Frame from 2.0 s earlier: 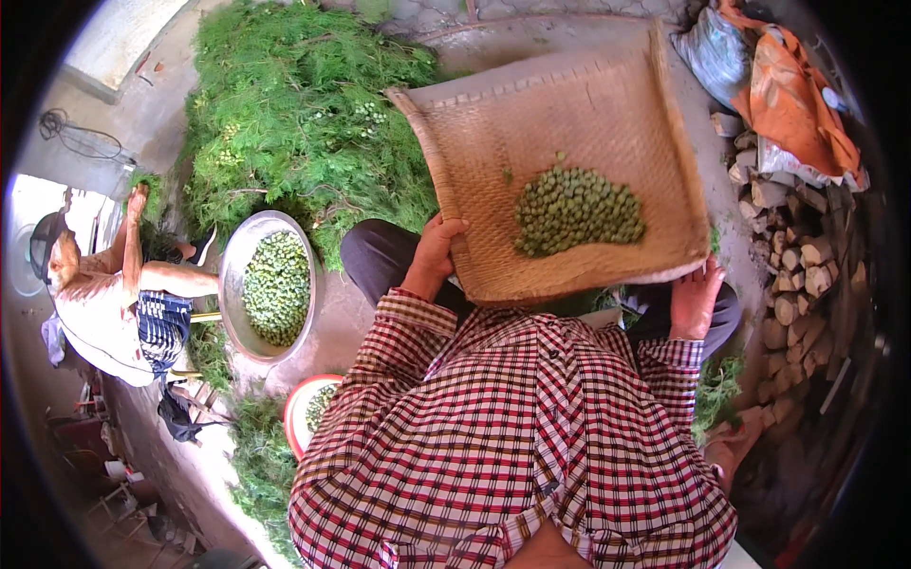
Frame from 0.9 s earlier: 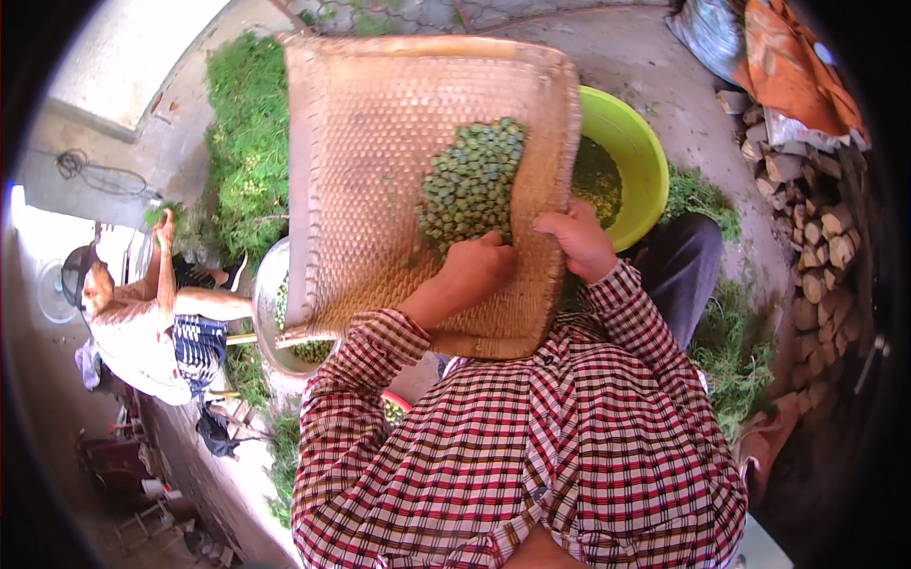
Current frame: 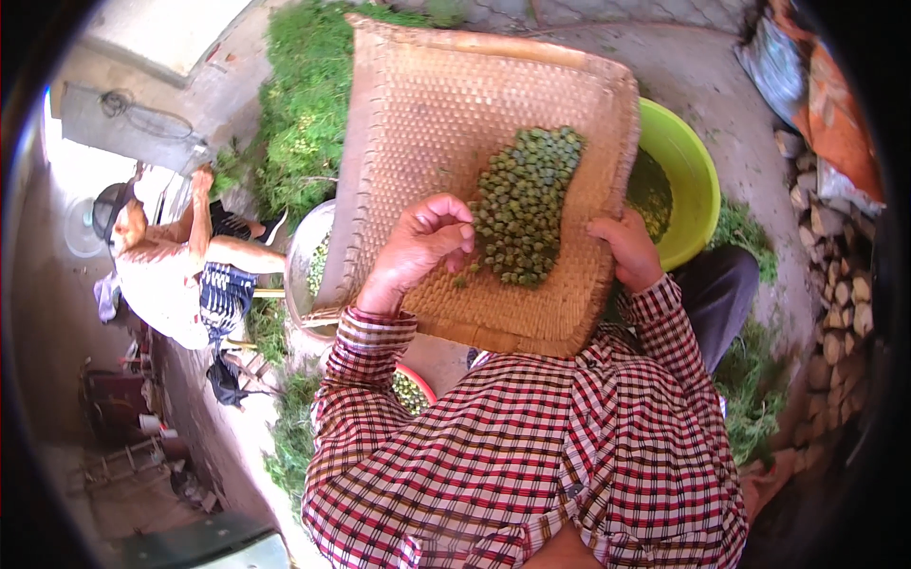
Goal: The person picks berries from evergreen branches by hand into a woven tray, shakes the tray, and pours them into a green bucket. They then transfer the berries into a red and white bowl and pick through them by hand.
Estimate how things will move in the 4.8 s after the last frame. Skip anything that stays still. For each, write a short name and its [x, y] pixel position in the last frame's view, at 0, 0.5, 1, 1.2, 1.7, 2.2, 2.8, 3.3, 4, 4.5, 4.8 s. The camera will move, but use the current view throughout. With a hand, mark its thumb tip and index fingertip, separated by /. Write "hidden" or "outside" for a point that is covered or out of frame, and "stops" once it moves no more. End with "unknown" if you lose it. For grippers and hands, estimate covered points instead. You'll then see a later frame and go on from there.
woven tray: [481, 188] [460, 211] [415, 288] [386, 331] [365, 371] [375, 353] [392, 230] [612, 152] [651, 184] [668, 172] [780, 145]
pile of green berries: [524, 203] [536, 199] [479, 230] [437, 275] [418, 408] hidden hidden hidden hidden hidden hidden
left hand: [469, 230]/[471, 226] [447, 360]/[460, 338] [425, 352]/[438, 330] [436, 375]/[446, 363] [452, 407]/[462, 392] [457, 401]/[467, 388] [373, 347]/[379, 330] [459, 153]/[456, 146] [523, 187]/[524, 187] [527, 188]/[530, 191] [546, 184]/[547, 186]
right hand: [593, 225]/[586, 211] [615, 210]/[603, 195] [551, 231]/[536, 220] [477, 276]/[471, 273] [395, 337]/[404, 331] [400, 323]/[411, 312] [466, 225]/[477, 221] [652, 243]/[647, 237] [656, 252]/[650, 247] [676, 234]/[673, 230] [786, 221]/[779, 214]

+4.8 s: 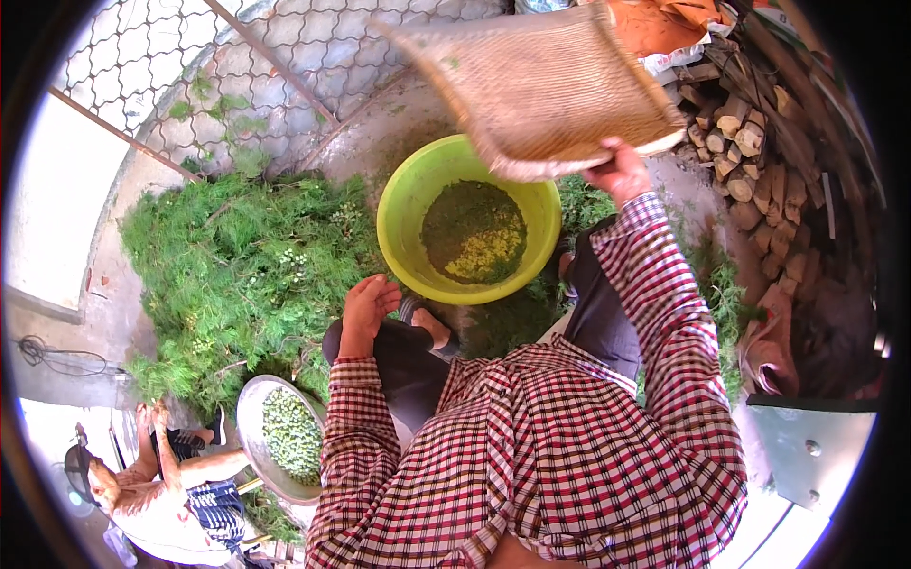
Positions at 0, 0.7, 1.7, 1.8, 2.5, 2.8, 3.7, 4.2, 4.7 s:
woven tray: [541, 88] [638, 206] [565, 190] stops
green plastic bucket: [468, 220] [468, 220] [461, 219] [460, 218] [473, 187] [503, 194] [476, 187] stops
left hand: [380, 278]/[385, 277] [342, 252]/[350, 249] [421, 289]/[422, 285] [422, 291]/[423, 287] [446, 241]/[449, 241] [435, 269]/[432, 266] [392, 295]/[390, 287] [379, 235]/[380, 226] [416, 301]/[411, 307]
right hand: [599, 140]/[592, 139] [657, 253]/[652, 255] [563, 238]/[562, 234] [563, 234]/[563, 230] [572, 174]/[570, 177] [582, 170]/[594, 166] [537, 213]/[530, 192] stops

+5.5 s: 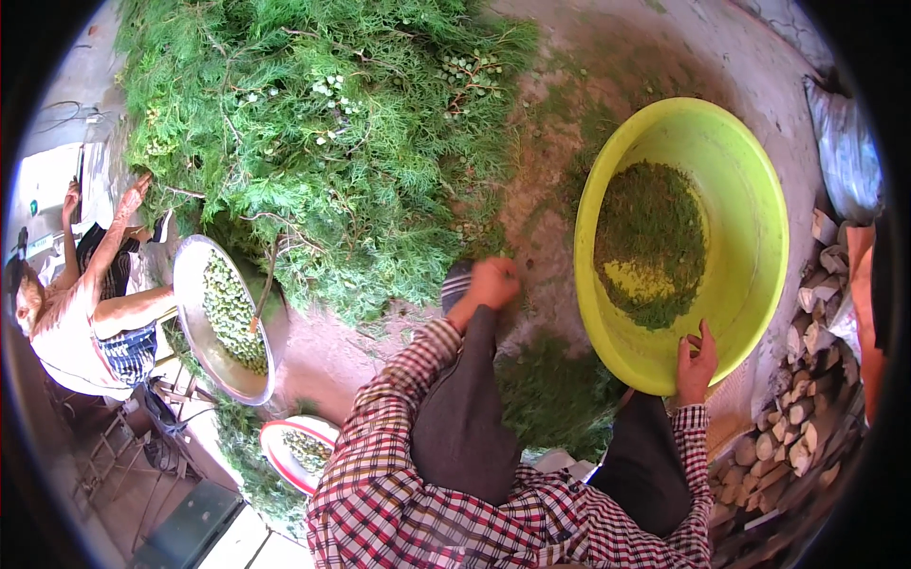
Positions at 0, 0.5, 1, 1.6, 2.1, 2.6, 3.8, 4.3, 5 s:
left hand: [509, 278]/[511, 269] [465, 229]/[459, 206] [461, 229]/[460, 221] [497, 236]/[490, 227] [583, 236]/[585, 200] [508, 316]/[508, 313] [472, 171]/[473, 164] [504, 185]/[510, 178] [455, 118]/[445, 104]

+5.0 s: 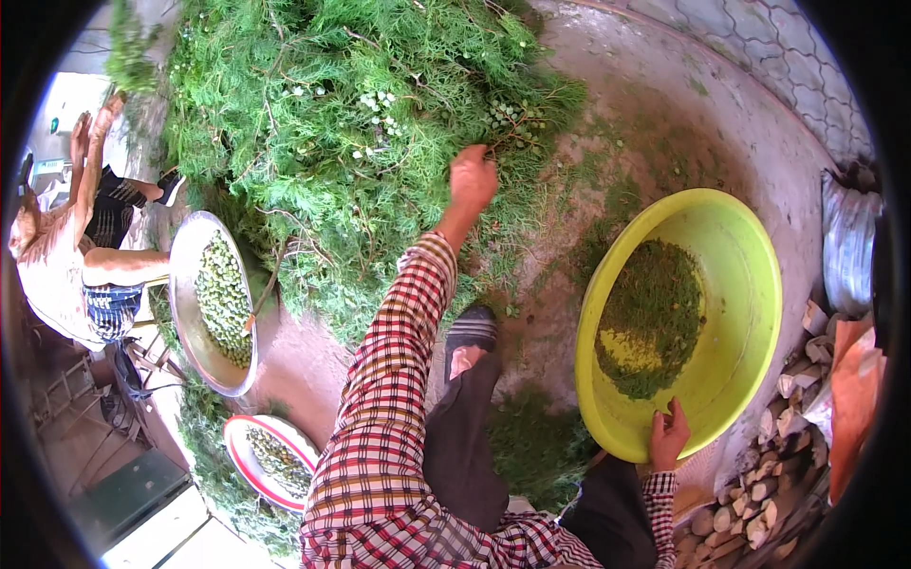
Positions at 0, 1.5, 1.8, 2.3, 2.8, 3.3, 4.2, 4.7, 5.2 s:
green plastic bucket: [678, 326] [678, 326] [678, 326] [678, 326] [683, 330] [666, 339] [673, 347] stops
evergreen branch with berries: [518, 119] [574, 219] [574, 219] [574, 219] [574, 219] [579, 214] [707, 482] [700, 484] [669, 471]
left hand: [490, 163]/[483, 147] [496, 254]/[492, 226] [506, 262]/[502, 238] [494, 270]/[492, 254] [512, 284]/[486, 271] [514, 273]/[507, 269] [610, 526]/[591, 537] [561, 536]/[568, 540] outside/[618, 511]
right hand: [660, 414]/[675, 398] [656, 417]/[671, 400] [657, 416]/[671, 400] [659, 413]/[673, 397] [598, 433]/[612, 402] [592, 459]/[600, 425] [692, 471]/[659, 437] [653, 445]/[661, 405] [662, 466]/[668, 447]

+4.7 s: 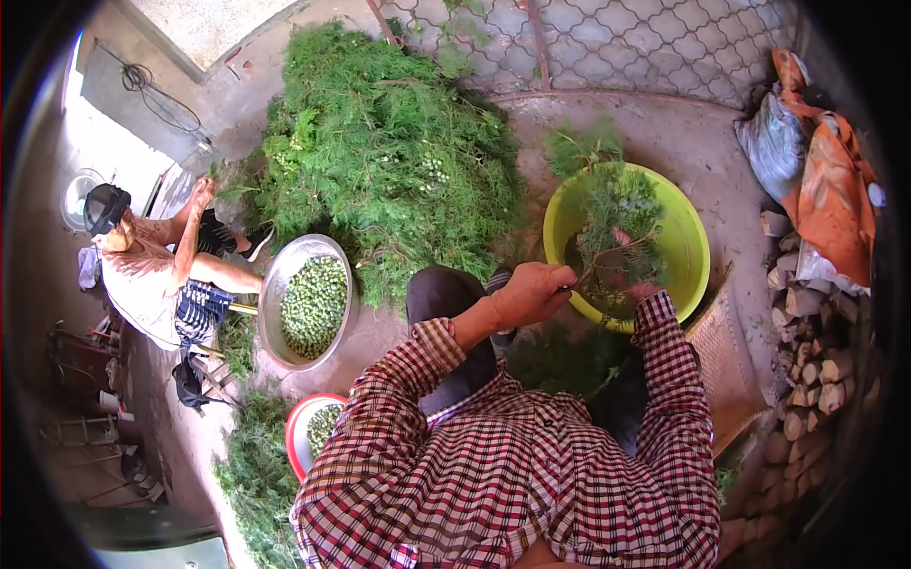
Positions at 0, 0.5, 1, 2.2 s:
evergreen branch with berries: [612, 213] [592, 218] [595, 228] [639, 257]
left hand: [567, 297]/[568, 286] [591, 262]/[583, 252] [593, 228]/[595, 219] [354, 338]/[348, 332]
right hand: [603, 249]/[597, 232] [600, 234]/[598, 228] [625, 222]/[618, 218] [651, 260]/[639, 252]

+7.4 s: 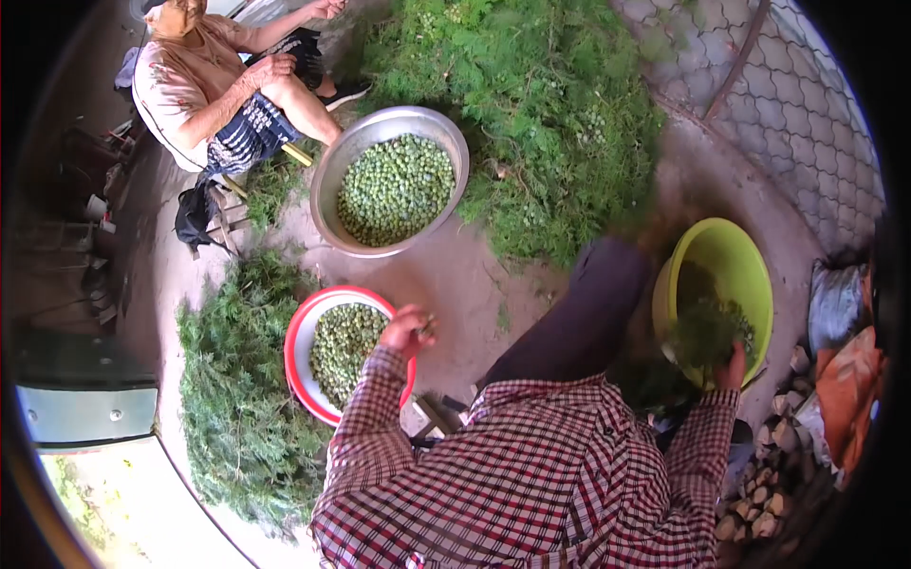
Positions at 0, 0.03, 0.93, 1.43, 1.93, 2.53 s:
evergreen branch with berries: [709, 334] [709, 330] [700, 312] stops
small green sprig: [427, 327] [432, 323] [530, 344] [513, 354] [559, 288] [728, 295]
left hand: [416, 322]/[414, 321] [425, 317]/[424, 316] [528, 335]/[527, 331] [512, 339]/[511, 337] [560, 284]/[563, 275] [723, 288]/[730, 287]
right hand: [724, 342]/[725, 333] [720, 342]/[725, 332] [542, 344]/[547, 334] [565, 319]/[570, 312] [609, 333]/[610, 321] [636, 359]/[632, 357]

